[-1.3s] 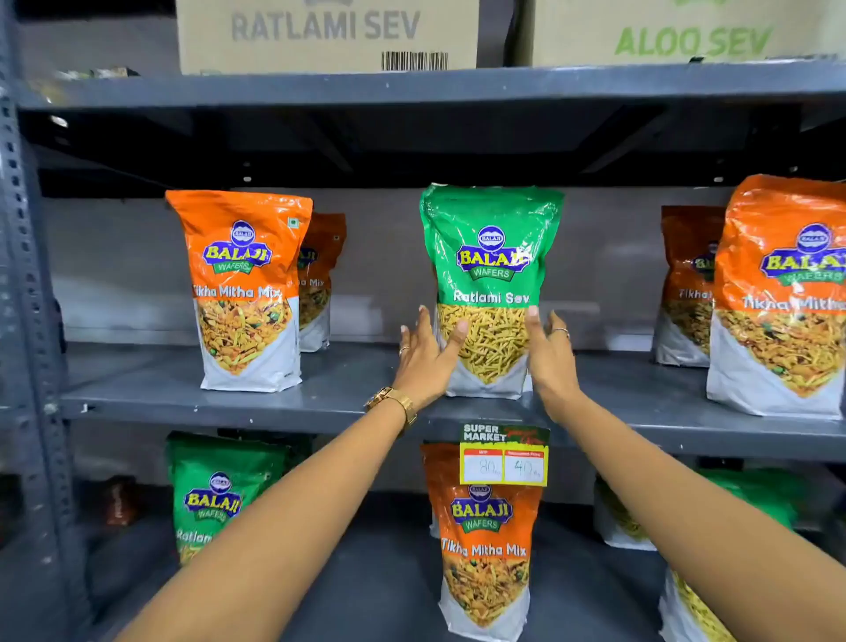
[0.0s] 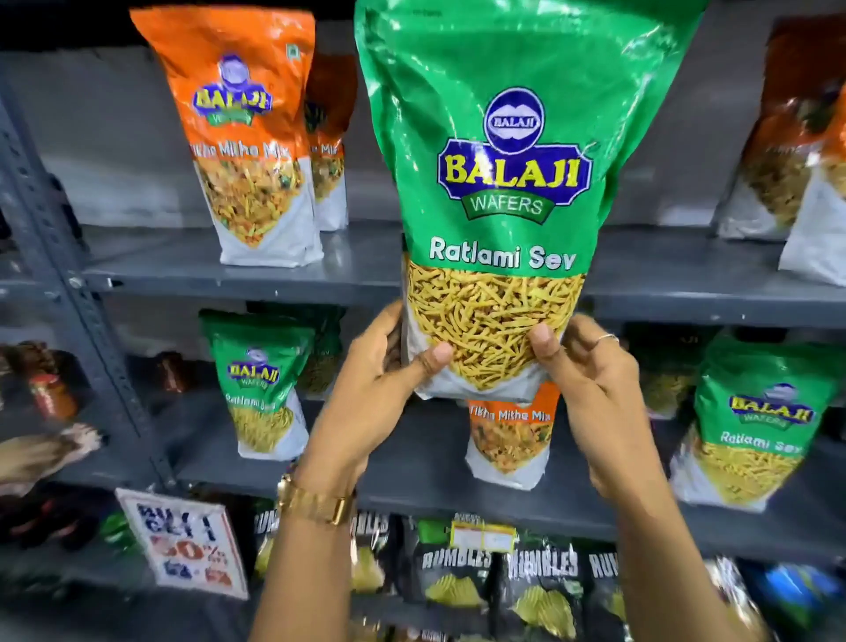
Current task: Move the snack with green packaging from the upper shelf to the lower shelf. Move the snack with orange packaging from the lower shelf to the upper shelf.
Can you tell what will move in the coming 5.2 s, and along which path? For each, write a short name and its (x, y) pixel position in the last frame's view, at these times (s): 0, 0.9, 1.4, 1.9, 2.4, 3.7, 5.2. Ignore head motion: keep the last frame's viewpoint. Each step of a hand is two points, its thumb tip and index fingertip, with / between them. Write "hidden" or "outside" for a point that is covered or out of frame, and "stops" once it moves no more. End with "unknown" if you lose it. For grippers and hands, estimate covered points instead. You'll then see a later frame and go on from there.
green Balaji Ratlami Sev pouch: (509, 199) (401, 404) (395, 383) stops
orange Balaji Tikha Mitha Mix pouch: (512, 421) (512, 421) (512, 421) (512, 421) (512, 394) (788, 401) (520, 133)
left hand: (447, 353)/(442, 303) (379, 477)/(371, 442) (382, 445)/(367, 423) (397, 457)/(380, 446) (492, 449)/(465, 418) (697, 516)/(659, 464) (499, 228)/(482, 205)
right hand: (538, 333)/(521, 315) (421, 468)/(429, 441) (412, 438)/(425, 420) (453, 449)/(460, 447) (510, 445)/(537, 433) (777, 532)/(785, 490) (532, 202)/(543, 201)

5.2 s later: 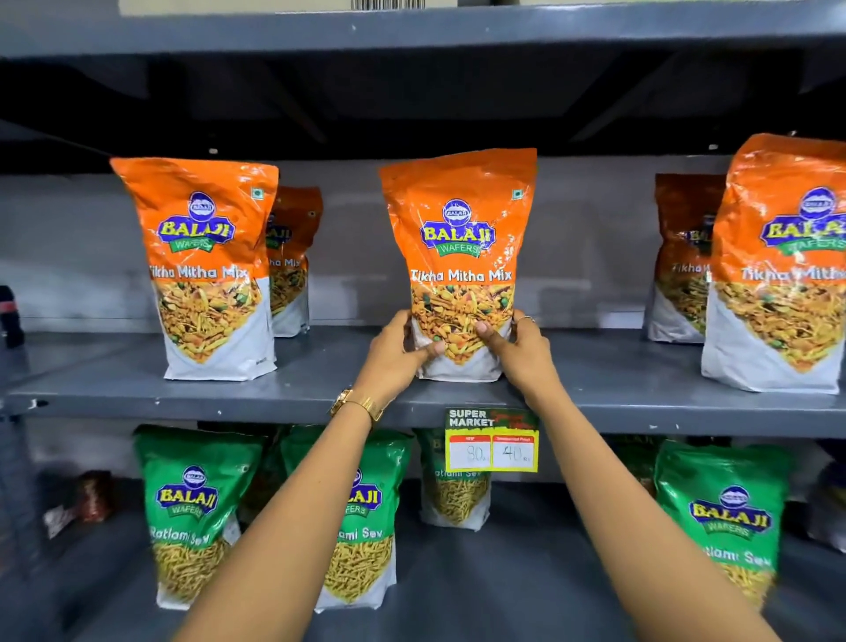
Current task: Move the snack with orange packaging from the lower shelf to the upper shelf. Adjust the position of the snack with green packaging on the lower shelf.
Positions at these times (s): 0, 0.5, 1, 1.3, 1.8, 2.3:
green Balaji Ratlami Sev pouch: (354, 519) (354, 519) (354, 519) (354, 519) (378, 509) (455, 510)
left hand: (446, 343)/(431, 322) (446, 341)/(426, 324) (365, 466)/(348, 435) (316, 545)/(305, 518) (366, 557)/(343, 540) (441, 556)/(417, 539)
right hand: (474, 321)/(486, 317) (473, 321)/(484, 318) (432, 460)/(430, 443) (369, 547)/(408, 518) (389, 553)/(412, 535) (464, 551)/(478, 536)

